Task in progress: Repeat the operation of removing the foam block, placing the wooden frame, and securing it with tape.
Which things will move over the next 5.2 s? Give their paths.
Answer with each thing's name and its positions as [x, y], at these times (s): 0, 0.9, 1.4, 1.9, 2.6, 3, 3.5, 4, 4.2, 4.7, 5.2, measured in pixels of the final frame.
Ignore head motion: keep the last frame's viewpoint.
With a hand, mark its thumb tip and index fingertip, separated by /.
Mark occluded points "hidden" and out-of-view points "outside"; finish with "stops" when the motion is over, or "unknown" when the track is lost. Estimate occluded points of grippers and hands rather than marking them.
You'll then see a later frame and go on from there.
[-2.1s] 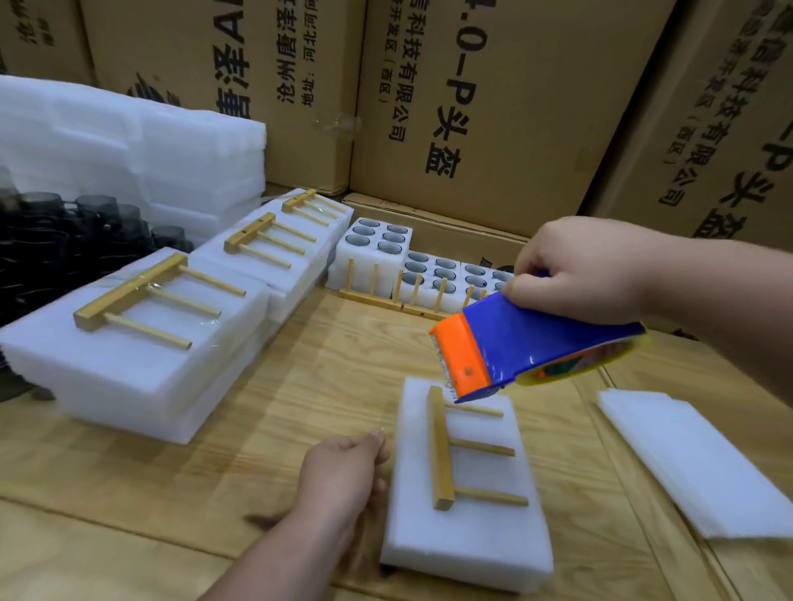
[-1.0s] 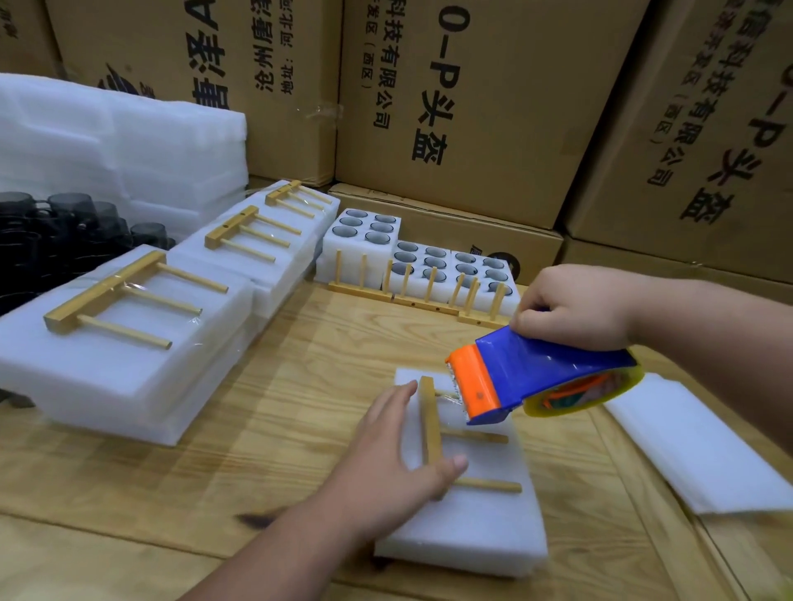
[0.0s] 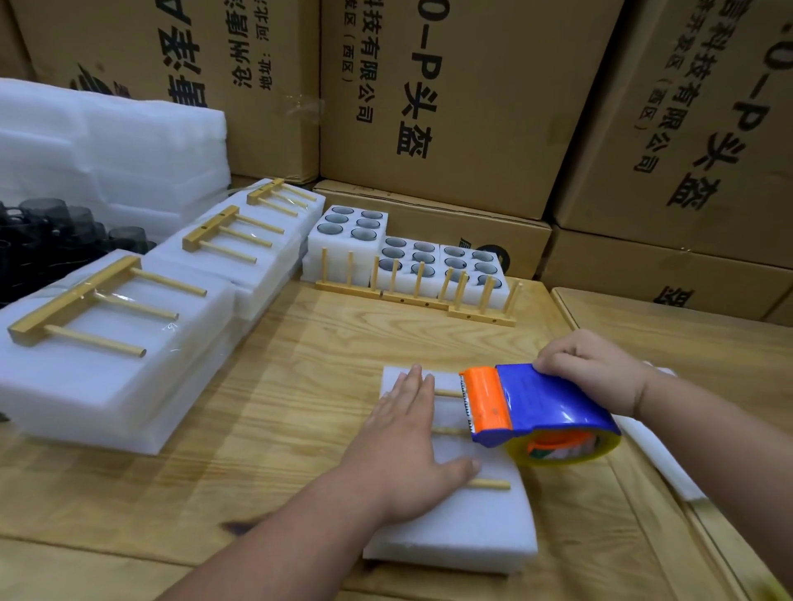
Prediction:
blue and orange tape dispenser: [540, 410] [546, 411] [603, 440] [614, 443] [620, 465] [624, 506] [636, 485] [663, 461] [666, 455] [630, 468] [661, 453]
left hand: [475, 455]/[429, 363] [485, 466]/[434, 369] [489, 466]/[435, 369] [535, 479]/[498, 387] stops
right hand: [534, 363]/[564, 388] [551, 446]/[513, 365] [634, 473]/[574, 393] [642, 474]/[594, 413] [643, 482]/[581, 419] [616, 495]/[573, 445] [624, 470]/[596, 429] [716, 510]/[636, 420] [708, 501]/[652, 427] [656, 495]/[592, 441] [669, 464]/[657, 433]

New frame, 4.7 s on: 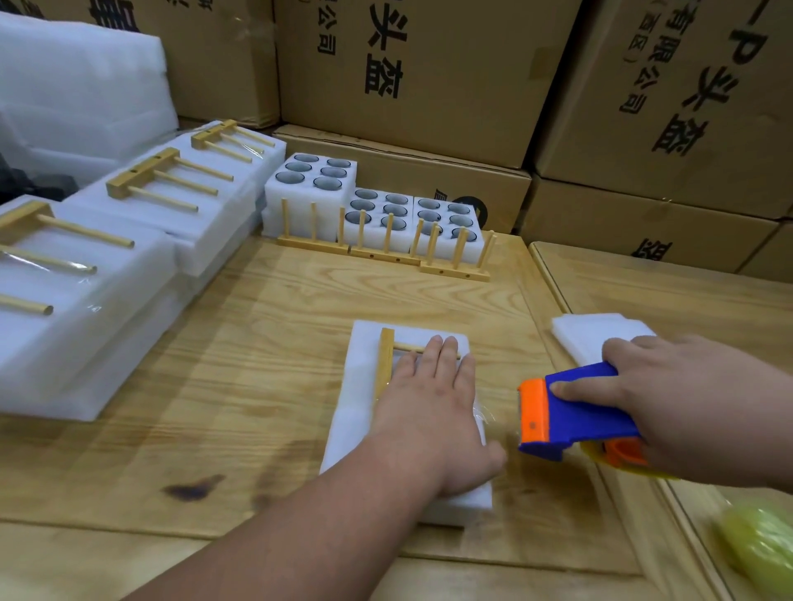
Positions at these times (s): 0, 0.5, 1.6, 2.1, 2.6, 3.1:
blue and orange tape dispenser: [589, 418] [631, 402] [522, 359] [539, 362] stops
left hand: [495, 432]/[470, 345] [496, 433]/[467, 344] [494, 435]/[470, 344] [499, 432]/[470, 344] [491, 437]/[470, 344] [505, 414]/[469, 345]
right hand: [614, 443]/[555, 392] [630, 412]/[621, 382] [546, 359]/[550, 391] [486, 389]/[494, 411] [472, 397]/[487, 388] [505, 390]/[503, 379]

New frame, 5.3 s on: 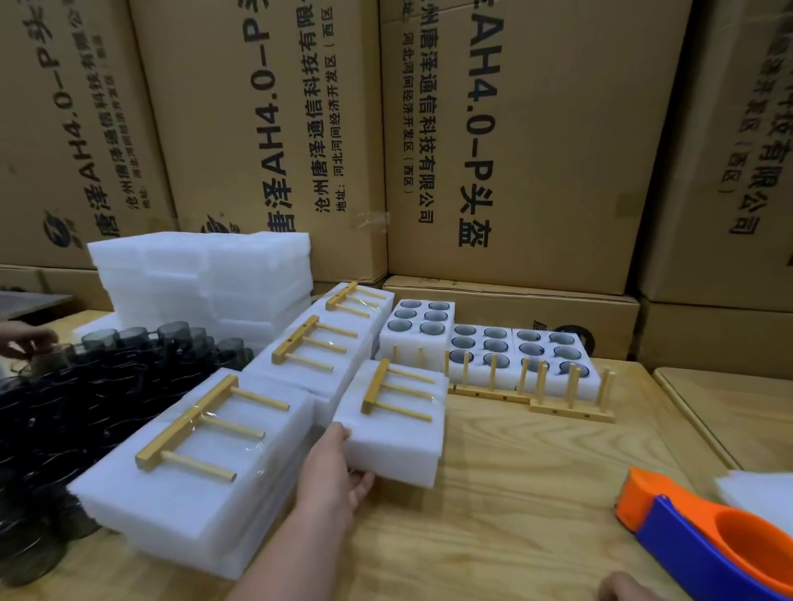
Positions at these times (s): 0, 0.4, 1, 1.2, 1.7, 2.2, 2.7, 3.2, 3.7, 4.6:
foam block holding six glass cups: [418, 326] [418, 326] [418, 326] [418, 326] [418, 326] [415, 318] [404, 301] [488, 289] [545, 439] [512, 545]

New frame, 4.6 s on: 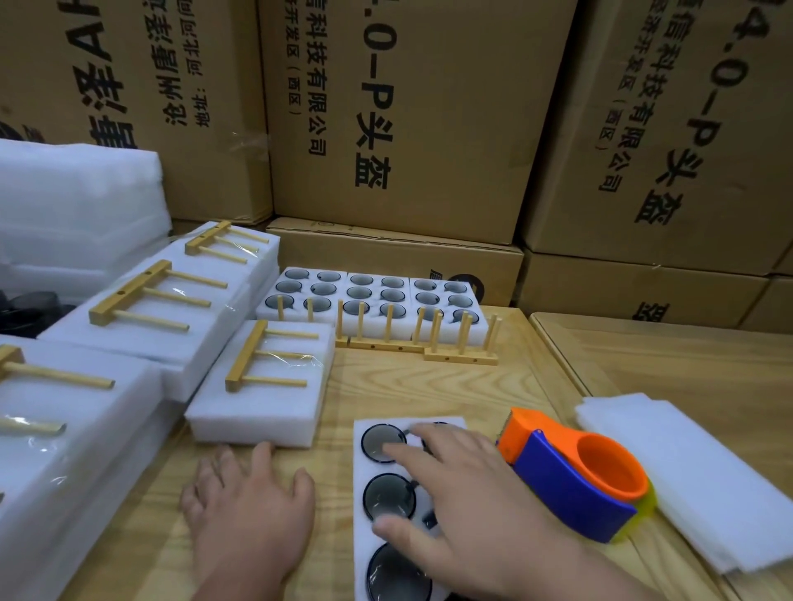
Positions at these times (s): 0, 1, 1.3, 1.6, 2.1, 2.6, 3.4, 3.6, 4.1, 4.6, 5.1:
foam block holding six glass cups: [403, 502] [426, 528] stops
thin white foam sheet: [696, 477] [696, 477] [696, 477] [699, 480] [707, 480] outside [530, 515] [470, 543] [441, 568] [445, 533] [450, 524]
left hand: [301, 467]/[271, 444] [298, 472]/[268, 454] [298, 470]/[267, 452] [298, 473]/[268, 453] [299, 472]/[268, 449] [299, 473]/[270, 455] [297, 474]/[272, 455] [296, 473]/[272, 463] [298, 473]/[272, 455] stops
right hand: [375, 518]/[379, 434] [524, 451]/[516, 459] [714, 430]/[726, 420] [712, 491]/[790, 487] [719, 502]/outside outside [540, 430]/[529, 417] [499, 440]/[482, 427] [474, 481]/[492, 511] [473, 443]/[489, 472] [527, 466]/[500, 461]

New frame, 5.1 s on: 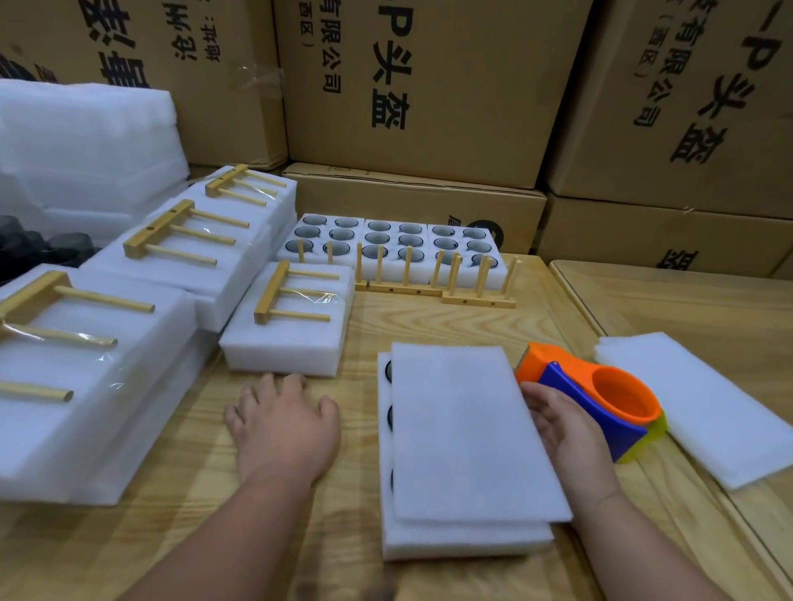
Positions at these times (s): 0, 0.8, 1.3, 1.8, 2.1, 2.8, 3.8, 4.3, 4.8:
foam block holding six glass cups: [452, 535] [452, 535] [452, 535] [452, 535] [452, 535] [437, 566] [466, 531] stops
thin white foam sheet: [468, 431] [504, 276] [465, 427] [455, 439] [450, 438] [440, 448] [456, 419] stops
left hand: [321, 395]/[304, 381] [375, 425]/[387, 410] [366, 417]/[379, 402] [374, 420]/[380, 407] [375, 425]/[383, 411] [367, 431]/[375, 426] [373, 448]/[388, 421] [382, 443]/[387, 427] [388, 440]/[392, 424]
right hand: [542, 393]/[515, 388] [567, 312]/[551, 309] [519, 407]/[514, 381] [502, 403]/[500, 374] [534, 396]/[512, 387] [506, 428]/[500, 405] [519, 413]/[503, 389] [526, 425]/[511, 410] [520, 424]/[509, 409]

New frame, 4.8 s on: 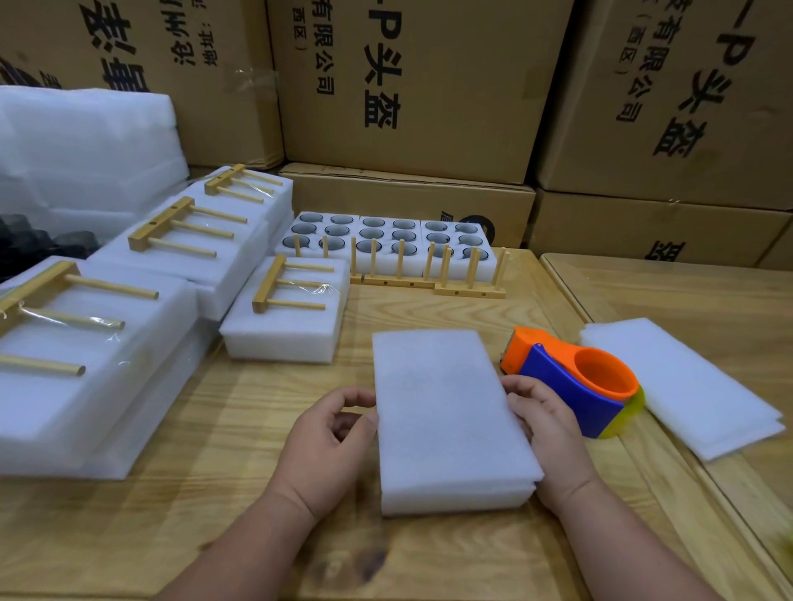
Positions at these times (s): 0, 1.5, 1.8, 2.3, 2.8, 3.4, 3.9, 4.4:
wooden three-peg frame: [471, 279] [471, 280] [469, 279] [459, 262] [445, 369] [442, 378] [435, 375] [433, 387]
left hand: [378, 414]/[382, 400] [367, 413]/[373, 401] [368, 414]/[373, 404] [368, 413]/[372, 408] [365, 417]/[366, 422] stops
right hand: [505, 401]/[493, 386] [484, 252]/[476, 253] [486, 257]/[479, 259] [491, 237]/[492, 234] [498, 373]/[497, 356] [447, 376]/[446, 380] [437, 370]/[438, 377] [453, 345]/[449, 349]

